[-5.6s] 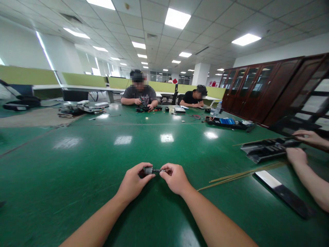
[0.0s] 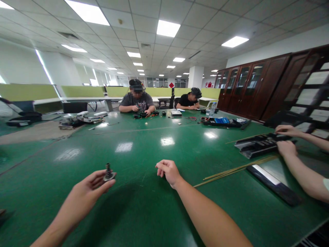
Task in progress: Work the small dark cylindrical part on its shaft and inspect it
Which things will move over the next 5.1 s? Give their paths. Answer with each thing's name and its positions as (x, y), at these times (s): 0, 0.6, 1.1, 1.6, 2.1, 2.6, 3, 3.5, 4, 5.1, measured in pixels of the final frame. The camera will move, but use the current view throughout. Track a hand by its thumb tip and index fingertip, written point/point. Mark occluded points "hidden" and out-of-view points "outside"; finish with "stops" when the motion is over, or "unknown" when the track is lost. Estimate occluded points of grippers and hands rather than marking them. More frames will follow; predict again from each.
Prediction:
small cylindrical rotor on a shaft: (109, 174) (146, 170) stops
left hand: (113, 182)/(112, 172) (148, 174)/(148, 167) stops
right hand: (158, 165)/(157, 168) (158, 177)/(155, 165) (155, 177)/(153, 170) (154, 175)/(152, 172) (154, 175)/(153, 172) (154, 174)/(153, 171) (154, 174)/(154, 172) (154, 174)/(154, 171) stops

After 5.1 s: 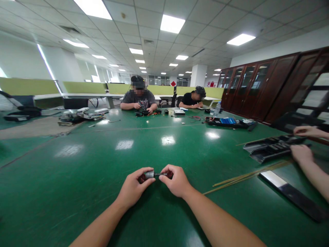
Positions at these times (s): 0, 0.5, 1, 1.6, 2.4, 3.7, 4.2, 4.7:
small cylindrical rotor on a shaft: (151, 175) (151, 175) (150, 174) (150, 173) (150, 173) (88, 188) hidden hidden
left hand: (153, 179)/(154, 170) (153, 178)/(153, 169) (153, 177)/(153, 169) (153, 177)/(153, 168) (153, 177)/(153, 168) (102, 187)/(103, 176) unknown
right hand: (161, 177)/(162, 175) (162, 176)/(162, 175) (162, 175)/(163, 175) (163, 174)/(164, 174) (164, 173)/(165, 173) (179, 155)/(175, 161) (176, 158)/(173, 162) (177, 157)/(171, 164)

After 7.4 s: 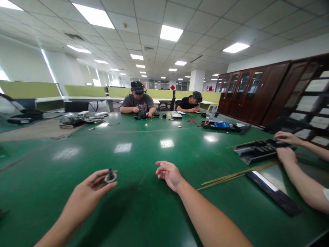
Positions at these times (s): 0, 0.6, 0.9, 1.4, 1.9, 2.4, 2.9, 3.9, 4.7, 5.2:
small cylindrical rotor on a shaft: (111, 177) (148, 172) (148, 173) (148, 173) (148, 173) (148, 172) (150, 173) (148, 170) (148, 170) (146, 169)
left hand: (124, 178)/(121, 168) (149, 175)/(149, 166) (150, 176)/(150, 169) (150, 176)/(150, 169) (150, 176)/(150, 169) (150, 176)/(150, 169) (152, 177)/(153, 170) (150, 174)/(150, 168) (148, 173)/(149, 166) (146, 172)/(147, 165)
right hand: (162, 164)/(157, 165) (157, 177)/(155, 167) (155, 177)/(154, 170) (154, 175)/(154, 173) (154, 175)/(154, 173) (155, 174)/(155, 173) (158, 174)/(157, 174) (155, 172)/(156, 172) stops

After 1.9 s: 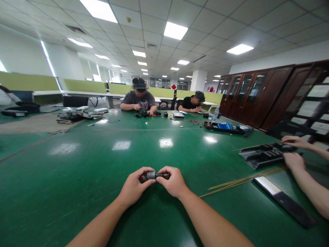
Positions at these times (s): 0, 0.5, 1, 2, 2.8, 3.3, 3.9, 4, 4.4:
small cylindrical rotor on a shaft: (152, 176) (152, 175) (154, 175) (152, 172) (151, 172) (149, 171) stops
left hand: (154, 179)/(154, 171) (153, 179)/(154, 171) (156, 180)/(157, 172) (154, 177)/(154, 170) (152, 176)/(153, 168) (150, 175)/(151, 166) stops

